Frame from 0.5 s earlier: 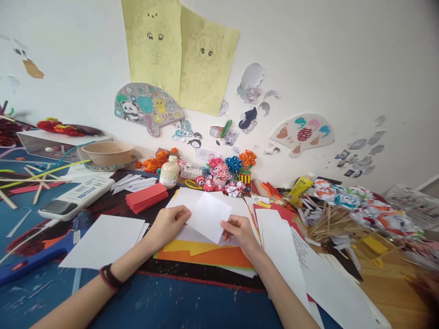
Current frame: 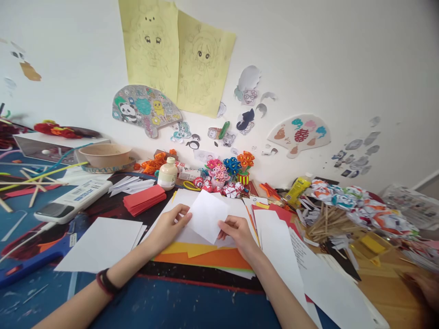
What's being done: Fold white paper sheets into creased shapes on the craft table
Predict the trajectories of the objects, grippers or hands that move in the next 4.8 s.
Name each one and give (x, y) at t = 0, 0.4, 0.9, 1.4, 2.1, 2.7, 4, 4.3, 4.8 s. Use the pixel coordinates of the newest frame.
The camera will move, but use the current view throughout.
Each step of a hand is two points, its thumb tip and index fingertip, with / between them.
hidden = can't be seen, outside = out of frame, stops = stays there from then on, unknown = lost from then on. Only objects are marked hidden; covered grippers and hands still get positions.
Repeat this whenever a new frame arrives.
folded white paper sheet: (207, 216) (210, 247) (215, 252) (226, 232) (213, 268) (187, 211) (221, 221) (214, 224) (207, 219)
left hand: (192, 213)/(191, 215) (203, 223)/(202, 229) (219, 225)/(218, 231) (200, 207)/(198, 215) (216, 230)/(213, 240) (183, 192)/(181, 200) (201, 215)/(207, 204) (196, 216)/(206, 209) (200, 203)/(194, 216)
right hand: (220, 223)/(218, 229) (222, 220)/(219, 222) (222, 224)/(221, 228) (238, 213)/(238, 216) (219, 234)/(217, 240) (229, 222)/(225, 228) (230, 215)/(229, 221) (228, 218)/(228, 227) (223, 222)/(218, 218)

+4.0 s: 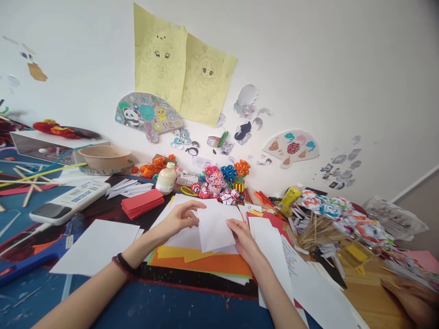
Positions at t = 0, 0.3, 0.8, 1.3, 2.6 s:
folded white paper sheet: (218, 227) (211, 229) (205, 224) (208, 225) (209, 260)
left hand: (200, 220)/(206, 209) (195, 220)/(204, 214) (199, 208)/(192, 221) (198, 211)/(194, 198) (215, 236)/(215, 235)
right hand: (227, 221)/(225, 226) (224, 224)/(224, 233) (220, 227)/(215, 223) (222, 226)/(215, 224) (226, 223)/(217, 231)

